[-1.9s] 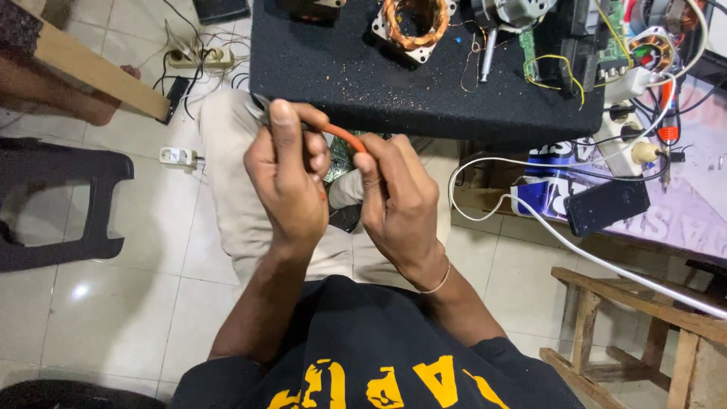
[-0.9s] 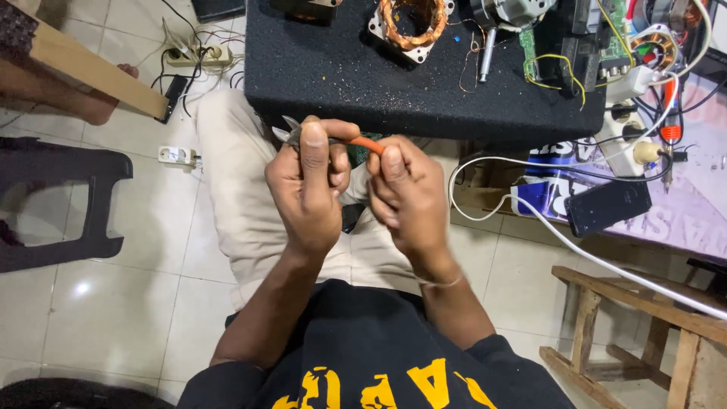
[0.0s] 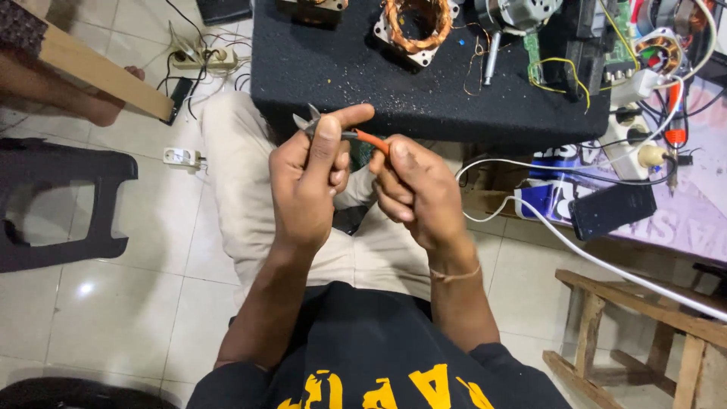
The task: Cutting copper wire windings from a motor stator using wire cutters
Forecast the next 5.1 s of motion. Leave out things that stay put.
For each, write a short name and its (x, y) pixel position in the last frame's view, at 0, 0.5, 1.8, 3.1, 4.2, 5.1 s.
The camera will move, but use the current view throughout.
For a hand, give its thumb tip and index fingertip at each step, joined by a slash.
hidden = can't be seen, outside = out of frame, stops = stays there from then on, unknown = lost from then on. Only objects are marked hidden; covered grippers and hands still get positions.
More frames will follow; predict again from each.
orange-handled wire cutters: (338, 141) (347, 148) (320, 156) (384, 124) (384, 110) (385, 111)
square motor stator with copper windings: (416, 26) (416, 26) (416, 26) (395, 34) (395, 30) (391, 35)
left hand: (326, 123)/(361, 112) (321, 117)/(354, 144) (312, 136)/(343, 142) (378, 114)/(415, 115) (374, 91)/(418, 97) (367, 85)/(391, 100)
right hand: (399, 142)/(378, 161) (380, 164)/(365, 169) (435, 93)/(415, 101) (402, 45)/(390, 4) (398, 40)/outside (393, 45)/outside

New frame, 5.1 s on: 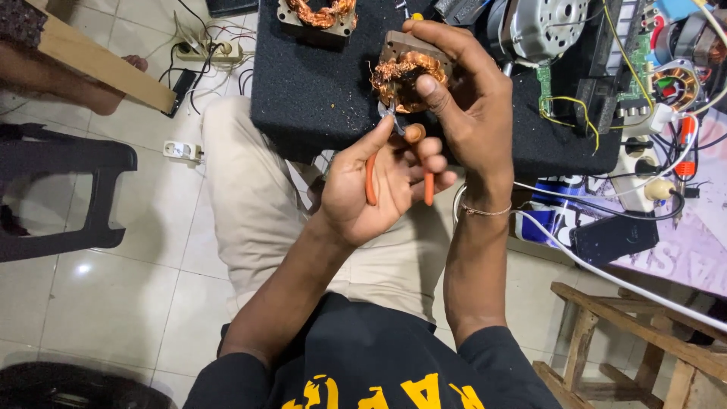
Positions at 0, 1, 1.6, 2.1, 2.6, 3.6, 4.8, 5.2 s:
orange-handled wire cutters: (398, 145) (385, 141) (381, 135) (384, 138) (382, 154) (377, 155) (379, 148) (387, 151)
square motor stator with copper windings: (411, 74) (410, 78) (407, 72) (408, 81) (402, 86) (398, 88) (399, 84) (399, 79)
left hand: (381, 116)/(405, 137) (362, 105)/(389, 148) (352, 95)/(379, 153) (385, 116)/(388, 171) (368, 118)/(406, 170) (353, 110)/(401, 173) (358, 105)/(366, 169) (359, 107)/(404, 158)
right hand: (412, 82)/(415, 27) (405, 94)/(412, 37) (399, 99)/(417, 25) (441, 72)/(419, 38) (426, 82)/(408, 52) (414, 87)/(401, 51) (417, 72)/(395, 47) (417, 71)/(399, 40)

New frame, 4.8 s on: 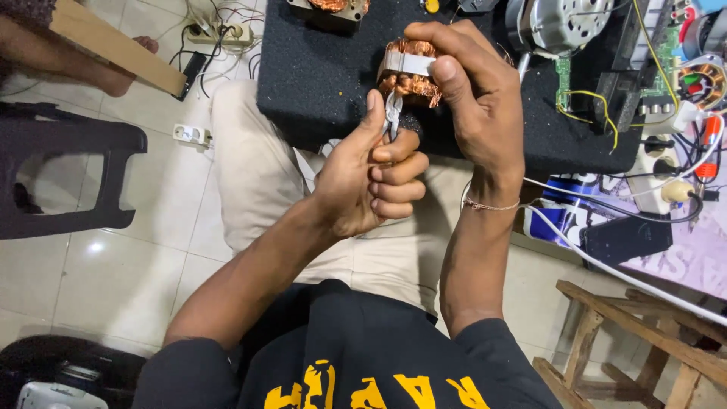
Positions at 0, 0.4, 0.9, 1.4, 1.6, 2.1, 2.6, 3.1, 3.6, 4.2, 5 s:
orange-handled wire cutters: (390, 136) (398, 140) (403, 130) (381, 138) (377, 142) (360, 129) (389, 131) (411, 135) (406, 148) (388, 153) (391, 150)
left hand: (370, 90)/(376, 157) (371, 93)/(415, 148) (362, 94)/(428, 142) (362, 89)/(371, 162) (367, 90)/(362, 163) (387, 97)/(345, 170) (375, 88)/(385, 155) (393, 97)/(401, 158) (386, 110)/(434, 153) (391, 96)/(412, 169) (395, 100)/(402, 167)
right hand: (433, 57)/(411, 31) (433, 56)/(415, 24) (437, 52)/(416, 25) (425, 71)/(409, 40) (422, 76)/(409, 44) (423, 82)/(414, 48) (437, 58)/(421, 25) (452, 47)/(427, 22) (451, 51)/(427, 23) (447, 64)/(426, 34) (444, 59)/(426, 27)

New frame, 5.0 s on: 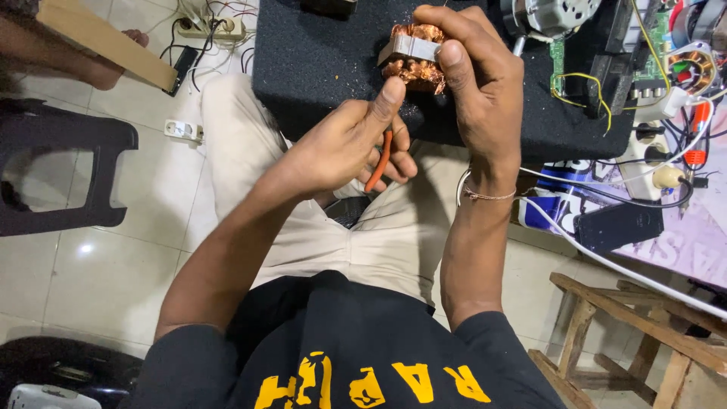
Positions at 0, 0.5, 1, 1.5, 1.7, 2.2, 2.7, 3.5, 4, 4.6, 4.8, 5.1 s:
orange-handled wire cutters: (386, 139) (383, 135) (390, 129) (381, 121) (384, 120) (400, 123) (389, 141) (394, 144) (388, 143) (401, 135) (398, 135) (407, 148)
left hand: (389, 87)/(398, 157) (390, 126)/(409, 140) (395, 109)/(415, 131) (412, 109)/(407, 156) (424, 118)/(403, 158) (430, 109)/(419, 155) (405, 134)/(427, 143) (396, 98)/(452, 135) (400, 116)/(429, 150) (417, 129)/(413, 151) (412, 129)/(407, 141) (412, 138)/(448, 147)
right hand: (438, 45)/(420, 13) (436, 42)/(418, 12) (431, 53)/(416, 20) (428, 53)/(415, 19) (428, 54)/(414, 20) (437, 41)/(418, 14) (437, 45)/(419, 16) (440, 50)/(422, 22) (433, 60)/(416, 29) (442, 58)/(421, 30) (440, 56)/(421, 28) (440, 55)/(421, 23)

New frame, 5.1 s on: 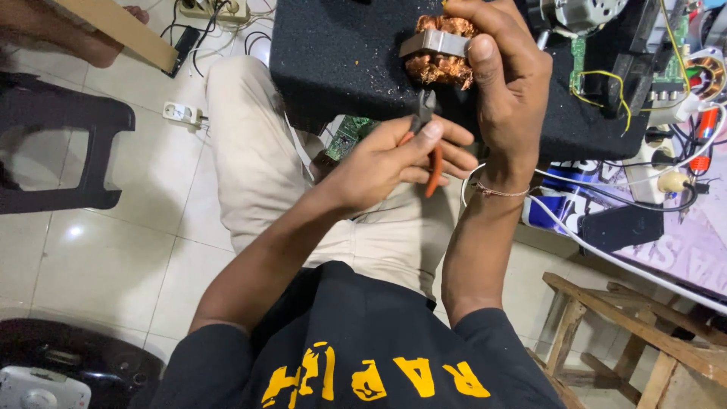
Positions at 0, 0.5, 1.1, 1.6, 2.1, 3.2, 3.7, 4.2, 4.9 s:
orange-handled wire cutters: (423, 139) (420, 143) (413, 133) (426, 115) (419, 127) (412, 142) (428, 136) (446, 134) (442, 146)
square motor stator with copper windings: (438, 49) (437, 56) (434, 59) (439, 49) (443, 50) (449, 38) (479, 44) (472, 63) (472, 71)
left hand: (430, 128)/(463, 140) (421, 102)/(470, 140) (430, 108)/(445, 144) (448, 106)/(450, 125) (445, 129)/(446, 124) (422, 142)/(433, 132) (427, 135)/(457, 126) (438, 123)/(471, 122) (443, 139)/(470, 142)
right hand: (469, 42)/(450, 8) (464, 48)/(444, 19) (461, 54)/(441, 24) (475, 42)/(453, 11) (489, 37)/(461, 11) (504, 17)/(477, 10) (525, 44)/outside (526, 49)/(506, 26) (520, 57)/(505, 33)

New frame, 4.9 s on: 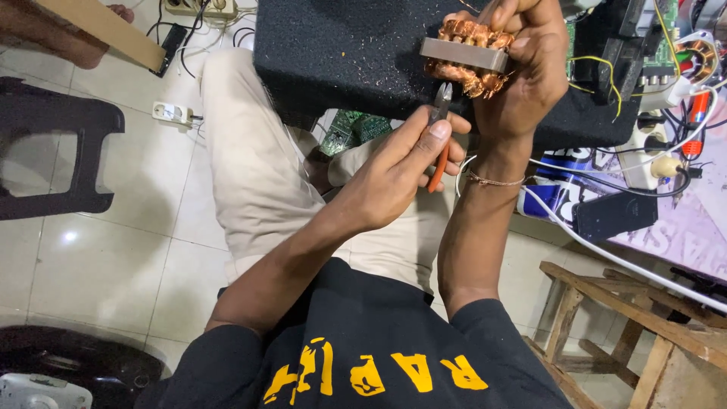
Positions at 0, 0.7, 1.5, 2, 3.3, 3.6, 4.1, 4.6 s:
orange-handled wire cutters: (437, 136) (437, 134) (427, 120) (424, 125) (424, 122) (417, 129) (414, 133) (419, 127)
square motor stator with copper windings: (466, 58) (467, 63) (464, 56) (457, 62) (456, 62) (450, 68) (448, 72) (449, 64)
left hand: (437, 129)/(465, 132) (442, 122)/(469, 127) (462, 115)/(451, 140) (467, 123)/(439, 150) (446, 109)/(461, 134) (453, 124)/(447, 157) (454, 137)/(430, 164) (460, 130)/(432, 158)
right hand: (516, 42)/(499, 18) (519, 40)/(501, 28) (505, 37)/(509, 58) (506, 52)/(489, 50) (508, 44)/(498, 45) (498, 53)/(474, 30) (492, 64)/(468, 38) (518, 32)/(508, 44)

